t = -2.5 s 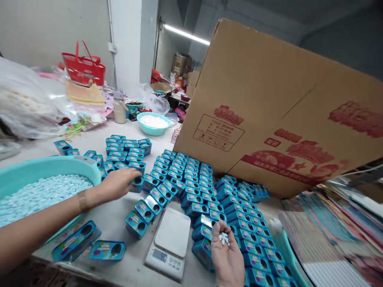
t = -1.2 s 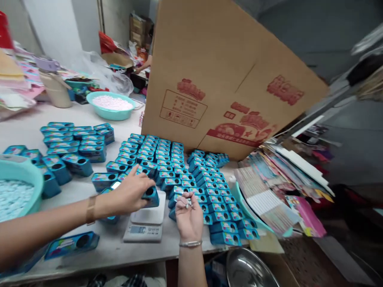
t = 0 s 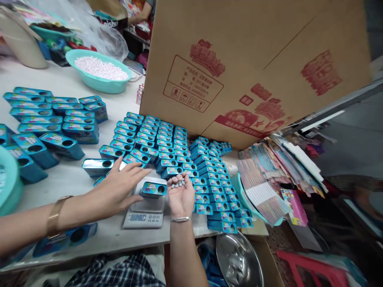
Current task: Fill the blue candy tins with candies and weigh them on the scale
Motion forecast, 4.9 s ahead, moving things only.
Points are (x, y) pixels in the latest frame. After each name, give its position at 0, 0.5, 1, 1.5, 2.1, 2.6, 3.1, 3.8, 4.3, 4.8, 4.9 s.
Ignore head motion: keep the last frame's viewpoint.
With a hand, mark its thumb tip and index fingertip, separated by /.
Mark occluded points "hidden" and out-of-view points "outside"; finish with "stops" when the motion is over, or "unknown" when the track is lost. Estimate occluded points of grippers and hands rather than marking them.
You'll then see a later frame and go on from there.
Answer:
handful of pale blue candies: (178, 183) (177, 180) (181, 184) (190, 187) (176, 183) (176, 182) (200, 193) (192, 221) (183, 216) (174, 212) (177, 214)
left hand: (141, 195)/(151, 173) (159, 196)/(164, 183) (157, 196)/(165, 183) (141, 195)/(145, 171) (143, 195)/(150, 177) (147, 197)/(155, 179) (146, 188)/(150, 170) (139, 211)/(149, 210) (133, 222)/(147, 222) unknown
right hand: (186, 173)/(184, 175) (185, 174)/(180, 176) (188, 175)/(187, 178) (196, 181)/(196, 179) (186, 176)/(183, 175) (184, 177)/(180, 178) (201, 183)/(204, 185) (197, 211)/(192, 213) (185, 213)/(180, 216) (179, 203)/(170, 207) (182, 204)/(173, 210)

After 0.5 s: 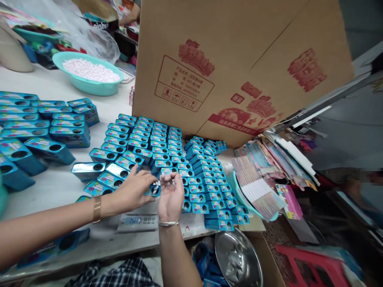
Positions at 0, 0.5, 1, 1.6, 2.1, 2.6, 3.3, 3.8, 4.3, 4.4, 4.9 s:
handful of pale blue candies: (169, 181) (175, 184) (184, 187) (169, 184) (169, 183) (193, 192) (187, 222) (178, 217) (169, 214) (172, 216) (176, 222)
left hand: (153, 198)/(157, 185) (151, 198)/(159, 185) (133, 198)/(137, 173) (136, 197)/(143, 179) (140, 199)/(148, 181) (139, 191)/(143, 172) (133, 214)/(143, 213) (126, 227)/(142, 225) unknown
right hand: (178, 174)/(173, 177) (181, 175)/(181, 178) (190, 181)/(190, 179) (179, 176)/(176, 175) (177, 178)/(173, 179) (194, 183)/(197, 185) (191, 211)/(187, 214) (180, 214)/(175, 217) (174, 204)/(165, 209) (177, 205)/(169, 211) (179, 214)/(175, 218)

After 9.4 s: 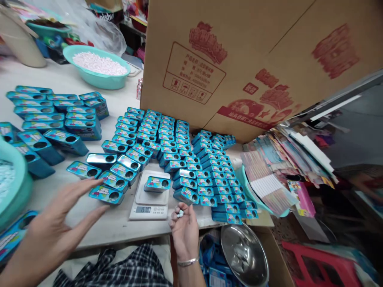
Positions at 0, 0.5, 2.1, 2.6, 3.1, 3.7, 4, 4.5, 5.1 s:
handful of pale blue candies: (180, 213) (178, 202) (187, 188) (202, 200) (193, 184) (180, 176) (180, 177) (213, 192) (198, 187)
left hand: (102, 207)/(101, 181) (146, 188)/(154, 174) (155, 187)/(156, 177) (118, 179)/(101, 147) unknown
right hand: (189, 204)/(182, 206) (184, 194)/(182, 193) (192, 181)/(193, 180) (205, 186)/(205, 185) (199, 172)/(198, 175) (193, 163)/(187, 166) (193, 165)/(187, 167) (219, 177)/(220, 182) (205, 175)/(204, 177)

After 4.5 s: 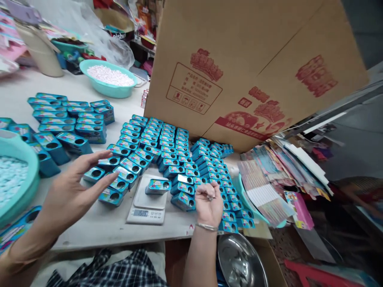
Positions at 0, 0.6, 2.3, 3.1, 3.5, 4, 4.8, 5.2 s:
blue candy tin: (158, 187) (163, 186) (75, 219) (74, 189) stops
blue candy tin: (19, 228) (19, 228) (19, 228) (40, 238) (152, 188) (157, 185) (157, 185) (163, 186)
handful of pale blue candies: (209, 196) (195, 191) (193, 195) (190, 194) (203, 201) (204, 197) (188, 185) (181, 192)
left hand: (120, 174)/(116, 153) (171, 187)/(173, 175) (61, 221)/(83, 211) (32, 241)/(55, 205) (148, 191)/(164, 172) unknown
right hand: (214, 182)/(216, 186) (202, 180)/(201, 182) (194, 187)/(200, 187) (193, 183)/(196, 184) (206, 189)/(210, 193) (211, 190)/(211, 189) (194, 178)/(194, 177) (187, 184)/(186, 182)

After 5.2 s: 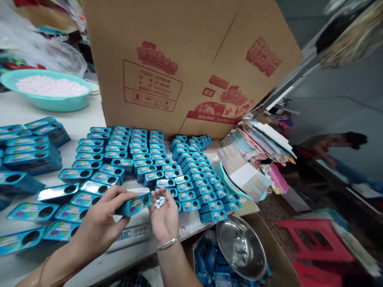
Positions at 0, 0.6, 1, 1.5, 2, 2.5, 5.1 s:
blue candy tin: (134, 204) (141, 204) (129, 198) (129, 204) (129, 204) (133, 202) (77, 137)
handful of pale blue candies: (160, 202) (150, 201) (159, 198) (174, 197) (162, 191) (152, 190) hidden
left hand: (127, 211)/(139, 196) (134, 206)/(152, 199) (128, 203)/(128, 192) (75, 208)/(28, 178) (37, 235)/(25, 210) (137, 207)/(137, 188) (80, 119)/(77, 115)
right hand: (166, 191)/(163, 190) (155, 187)/(153, 187) (163, 186)/(162, 186) (175, 182)/(175, 187) (165, 176)/(165, 180) (160, 173)/(156, 177) unknown

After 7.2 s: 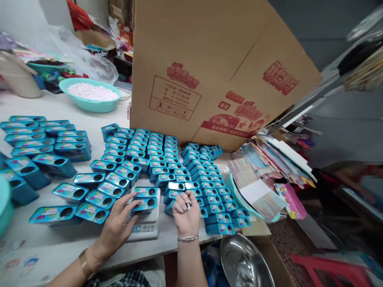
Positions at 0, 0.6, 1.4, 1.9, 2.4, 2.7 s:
blue candy tin: (145, 192) (145, 192) (145, 192) (149, 198) (155, 204) (151, 206)
blue candy tin: (143, 205) (114, 220) (61, 247) stops
handful of pale blue candies: (188, 205) (184, 196) (177, 193) (173, 202) (169, 201) (168, 204)
right hand: (191, 191)/(190, 195) (186, 185)/(186, 188) (181, 182)/(181, 185) (179, 191)/(177, 192) (174, 191)/(173, 191) (173, 191)/(173, 192)

